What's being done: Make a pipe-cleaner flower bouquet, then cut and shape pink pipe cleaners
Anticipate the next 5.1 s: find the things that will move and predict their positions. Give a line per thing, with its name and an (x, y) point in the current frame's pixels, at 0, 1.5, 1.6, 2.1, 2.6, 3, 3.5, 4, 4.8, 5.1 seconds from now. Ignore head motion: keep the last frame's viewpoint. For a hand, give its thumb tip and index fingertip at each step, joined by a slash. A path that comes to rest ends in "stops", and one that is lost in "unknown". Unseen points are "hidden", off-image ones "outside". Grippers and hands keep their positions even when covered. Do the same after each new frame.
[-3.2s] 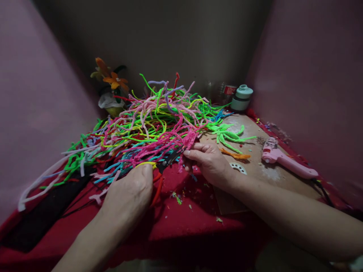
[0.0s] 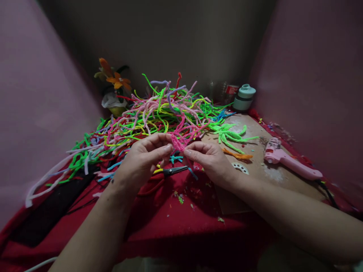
short folded pink pipe cleaner: (179, 145) (180, 150) (180, 150) (180, 150) (179, 149) (178, 149) (180, 150) (180, 148) (180, 150) (180, 153)
left hand: (175, 149)/(175, 139) (184, 152)/(182, 150) (184, 152)/(182, 150) (184, 153)/(183, 151) (182, 151)/(180, 149) (180, 150)/(179, 149) (180, 149)/(178, 148) (179, 148)/(178, 145) (175, 143)/(178, 151) (179, 148)/(178, 153)
right hand: (184, 152)/(185, 160) (188, 154)/(185, 155) (188, 155)/(186, 155) (188, 155)/(187, 158) (188, 154)/(186, 156) (187, 155)/(186, 156) (186, 156)/(185, 152) (184, 151)/(184, 153) (182, 157)/(187, 166) (182, 160)/(188, 168)

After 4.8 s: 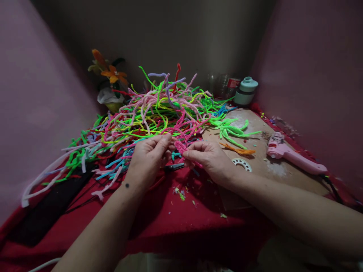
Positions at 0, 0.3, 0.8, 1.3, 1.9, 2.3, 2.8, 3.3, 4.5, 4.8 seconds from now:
short folded pink pipe cleaner: (180, 146) (181, 149) (184, 149) (185, 143) (190, 140) (190, 140) (187, 144) (190, 146) (194, 143) (189, 142)
left hand: (175, 139)/(178, 147) (179, 144)/(179, 149) (182, 149)/(182, 153) (184, 145)/(180, 153) (197, 155)/(189, 153) (191, 156)/(186, 160) (188, 155)/(187, 153) (185, 157)/(188, 158) (187, 154)/(189, 151) (188, 150)/(186, 160)
right hand: (183, 154)/(188, 163) (182, 156)/(188, 164) (184, 161)/(191, 167) (185, 151)/(192, 159) (187, 144)/(193, 149) (185, 146)/(194, 153) (185, 146)/(190, 151) (186, 149)/(194, 155) (188, 144)/(192, 148) (185, 146)/(186, 149)

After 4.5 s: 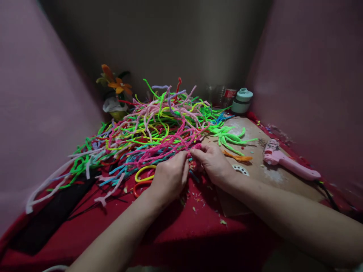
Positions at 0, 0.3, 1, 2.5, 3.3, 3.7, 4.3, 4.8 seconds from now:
short folded pink pipe cleaner: (195, 150) (189, 148) (189, 152) (182, 143) (223, 142) stops
left hand: (187, 161)/(189, 158) (188, 157)/(187, 166) (189, 158)/(187, 167) (183, 153)/(182, 159) (185, 120)/(184, 125) (164, 135)/(166, 138) (168, 134)/(171, 134) (146, 108)/(145, 108)
right hand: (189, 151)/(192, 155) (186, 153)/(187, 156) (187, 153)/(186, 160) (189, 150)/(189, 156) (157, 230)/(170, 219) (156, 224)/(172, 216) (158, 209)/(175, 207) (165, 178)/(159, 174)

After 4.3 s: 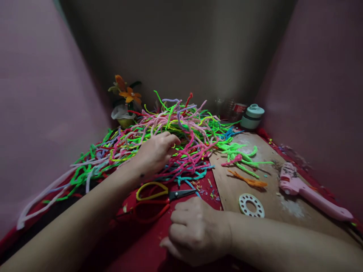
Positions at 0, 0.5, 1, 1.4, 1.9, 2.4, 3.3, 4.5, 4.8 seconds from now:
long pink pipe cleaner: hidden (175, 124) (168, 99) (193, 142) (200, 147) (218, 133) (212, 151) (213, 145) (220, 137)
left hand: (177, 151)/(179, 149) (157, 124)/(156, 123) (151, 103)/(152, 105) (182, 151)/(186, 149) (169, 154)/(172, 154) (185, 168)/(190, 167) (179, 164)/(177, 167) (190, 167)/(190, 165) (191, 170)/(191, 169)
right hand: (162, 245)/(180, 242) (171, 203)/(165, 197) (172, 182)/(171, 156) (194, 146)/(187, 142) (237, 122)/(241, 126) (213, 132)/(208, 139) (251, 117)/(255, 117) (193, 163)/(195, 163) (192, 163)/(193, 165)

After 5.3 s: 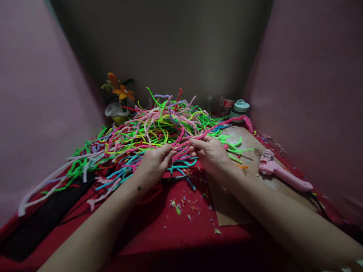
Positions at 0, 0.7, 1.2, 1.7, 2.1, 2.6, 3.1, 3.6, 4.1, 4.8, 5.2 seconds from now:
scissors with red and yellow handles: (164, 179) (164, 179) (162, 182) (162, 162) (163, 160) (165, 162) (166, 165) (169, 165) (164, 161) (139, 144) (137, 143)
long pink pipe cleaner: (217, 126) (218, 127) (217, 128) (218, 127) (216, 127) (212, 128) (213, 127) (214, 128) (214, 127) (203, 133) (204, 140)
left hand: (176, 153)/(172, 162) (172, 163)/(176, 158) (156, 185)/(152, 188) (152, 172)/(152, 171) (149, 169)/(152, 165) (150, 170)/(154, 163) (153, 174)/(156, 171) (157, 175)/(160, 173) (155, 171)/(157, 171) (166, 155)/(158, 153) (164, 154)/(158, 153)
right hand: (189, 141)/(193, 140) (191, 140)/(194, 140) (190, 144)/(191, 143) (191, 140)/(191, 141) (190, 140)/(192, 142) (189, 142)/(191, 144) (189, 142)/(191, 145) (189, 143)/(193, 145) (189, 142)/(192, 144) (181, 154)/(186, 152) (183, 154)/(187, 149)

